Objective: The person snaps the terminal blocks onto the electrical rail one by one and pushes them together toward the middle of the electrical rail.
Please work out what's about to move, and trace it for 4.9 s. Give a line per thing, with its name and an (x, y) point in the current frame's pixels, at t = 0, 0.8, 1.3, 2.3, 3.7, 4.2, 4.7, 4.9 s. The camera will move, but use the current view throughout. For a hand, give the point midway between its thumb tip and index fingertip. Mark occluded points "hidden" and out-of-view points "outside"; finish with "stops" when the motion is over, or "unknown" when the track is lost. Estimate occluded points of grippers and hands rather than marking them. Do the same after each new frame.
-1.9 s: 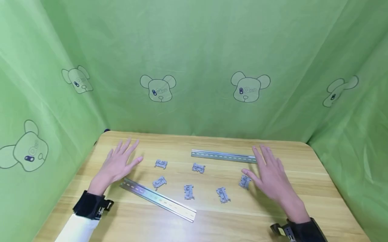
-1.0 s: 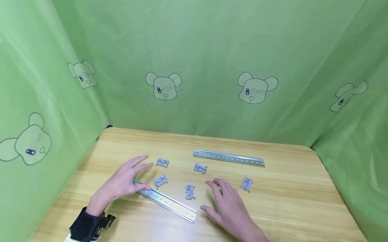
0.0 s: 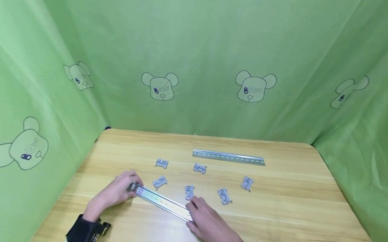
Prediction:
silver slotted metal rail: (161, 201) (180, 211) (194, 213) (207, 210) (206, 200) stops
gray terminal block: (224, 196) (224, 196) (224, 196) (224, 196) (225, 191) (224, 190) (225, 187) (233, 189)
left hand: (150, 190) (164, 202) (176, 207) (186, 204) (185, 197) stops
right hand: (195, 213) (214, 218) (231, 218) (247, 214) (234, 189) (231, 189) (232, 186) (240, 186)

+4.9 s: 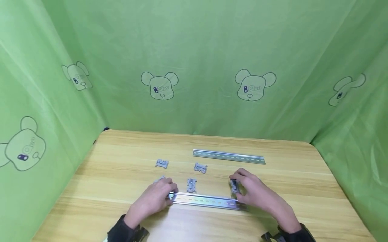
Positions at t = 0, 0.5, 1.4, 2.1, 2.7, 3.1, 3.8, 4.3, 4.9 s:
gray terminal block: (235, 188) (248, 198) (248, 202) (250, 204) (249, 203) (239, 202) (221, 200) (212, 200) (203, 199)
right hand: (242, 185) (255, 196) (257, 203) (259, 204) (257, 204) (248, 204) (230, 200) (220, 199) (212, 198)

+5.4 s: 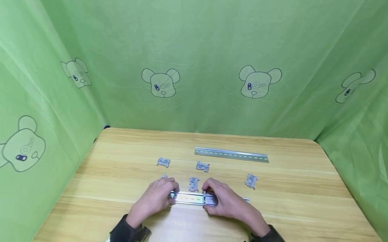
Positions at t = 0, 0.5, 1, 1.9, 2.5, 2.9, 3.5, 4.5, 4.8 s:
gray terminal block: (194, 184) (194, 184) (194, 184) (192, 184) (204, 176) (219, 185) (247, 196) (253, 203) (252, 204)
right hand: (212, 197) (215, 191) (203, 182) (200, 184) (210, 175) (227, 185) (256, 195) (262, 202) (260, 204)

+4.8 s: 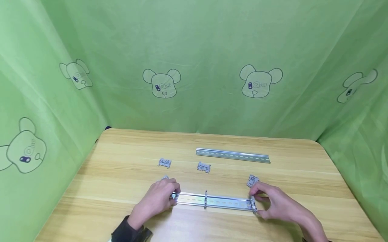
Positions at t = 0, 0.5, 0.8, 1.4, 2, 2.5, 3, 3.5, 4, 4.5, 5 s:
gray terminal block: (253, 204) (251, 203) (246, 203) (233, 202) (220, 200) (213, 199) stops
right hand: (261, 204) (260, 204) (255, 203) (242, 201) (230, 199) (222, 198) (219, 198) (219, 198) (224, 192) (257, 172) (259, 179)

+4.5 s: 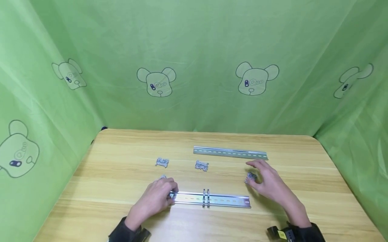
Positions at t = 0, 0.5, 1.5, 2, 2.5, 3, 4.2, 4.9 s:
gray terminal block: (251, 179) (250, 179) (251, 186) (252, 197) (251, 200) (250, 200) (223, 199) (213, 198)
right hand: (254, 170) (256, 177) (257, 186) (260, 198) (261, 201) (260, 202) (232, 199) (221, 196)

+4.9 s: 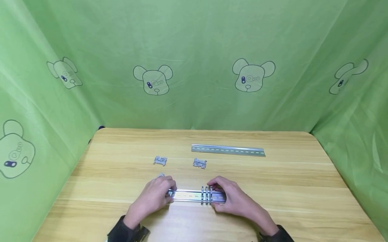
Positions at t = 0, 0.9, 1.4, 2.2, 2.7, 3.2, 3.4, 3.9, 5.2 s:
silver slotted metal rail: (206, 197) (206, 197) (206, 196) (206, 193) (205, 186) stops
gray terminal block: (202, 195) (202, 195) (202, 194) (202, 190) (202, 183) stops
gray terminal block: (207, 195) (204, 195) (204, 194) (204, 191) (204, 183) stops
gray terminal block: (211, 195) (206, 195) (205, 194) (206, 190) (206, 183) stops
left hand: (184, 195) (184, 195) (184, 196) (184, 193) (186, 186) (186, 184) (186, 183) (187, 182) (213, 147)
right hand: (220, 193) (213, 193) (210, 194) (211, 191) (210, 183) (210, 182) (210, 182) (211, 180) (259, 152)

